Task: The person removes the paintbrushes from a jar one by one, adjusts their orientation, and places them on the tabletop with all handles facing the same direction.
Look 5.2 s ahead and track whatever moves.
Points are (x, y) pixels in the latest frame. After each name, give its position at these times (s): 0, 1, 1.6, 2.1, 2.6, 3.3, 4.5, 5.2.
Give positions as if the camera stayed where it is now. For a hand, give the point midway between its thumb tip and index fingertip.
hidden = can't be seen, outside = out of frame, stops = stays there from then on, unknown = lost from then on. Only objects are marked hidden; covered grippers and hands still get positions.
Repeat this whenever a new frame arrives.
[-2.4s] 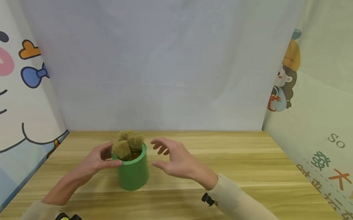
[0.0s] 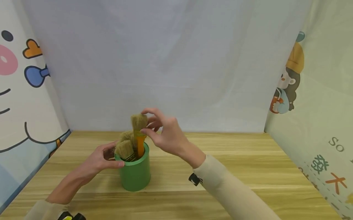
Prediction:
yellow-handled paintbrush: (140, 137) (153, 121) (164, 135) (168, 146) (169, 158) (169, 165) (168, 167) (169, 169)
right hand: (141, 122) (155, 106) (164, 118) (169, 127) (169, 136) (169, 144) (168, 147) (169, 150)

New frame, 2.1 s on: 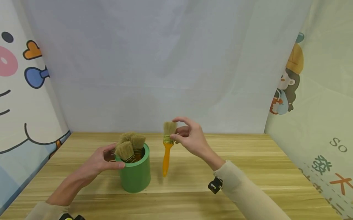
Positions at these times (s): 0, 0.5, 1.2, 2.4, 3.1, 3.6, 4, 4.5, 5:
yellow-handled paintbrush: (168, 147) (169, 158) (169, 166) (168, 168) (170, 170) stops
right hand: (169, 128) (169, 137) (169, 144) (168, 148) (169, 150) (168, 152) (168, 152) (170, 149) (168, 144)

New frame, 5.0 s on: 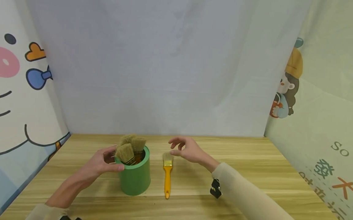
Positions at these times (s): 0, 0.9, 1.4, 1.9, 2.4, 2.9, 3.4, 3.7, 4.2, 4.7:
yellow-handled paintbrush: (138, 149) (138, 149) (138, 149) (138, 148) (136, 149) (136, 149) (141, 142) (144, 133) (155, 130) (165, 141)
right hand: (167, 146) (145, 144) (139, 144) (139, 140) (137, 143) (136, 141) (141, 126) (146, 116) (158, 112) (167, 121)

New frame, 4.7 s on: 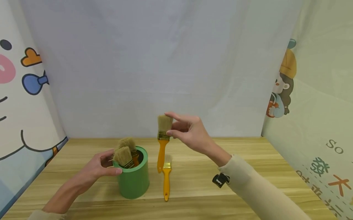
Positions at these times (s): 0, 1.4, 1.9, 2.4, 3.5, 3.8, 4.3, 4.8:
yellow-handled paintbrush: (163, 143) (181, 158) (183, 166) (182, 170) (182, 174) stops
right hand: (164, 123) (180, 137) (182, 144) (180, 149) (179, 155) stops

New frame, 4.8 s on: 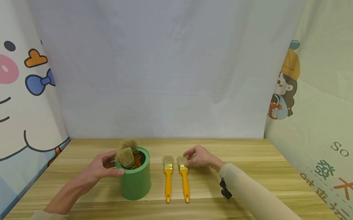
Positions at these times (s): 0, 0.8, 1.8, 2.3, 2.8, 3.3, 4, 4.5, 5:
right hand: (182, 158) (183, 156) (179, 165) (171, 168) (160, 164) (142, 156) (130, 155) stops

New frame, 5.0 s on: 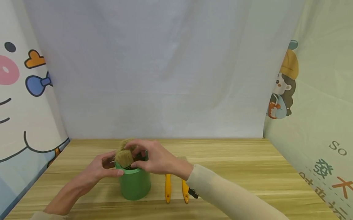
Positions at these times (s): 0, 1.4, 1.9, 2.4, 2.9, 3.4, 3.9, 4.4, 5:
yellow-handled paintbrush: (127, 161) (138, 147) (143, 135) (159, 144) (174, 156) (192, 164) (199, 172) (200, 174) (199, 176)
right hand: (129, 155) (140, 130) (149, 115) (163, 123) (176, 133) (192, 141) (196, 150) (196, 153) (194, 155)

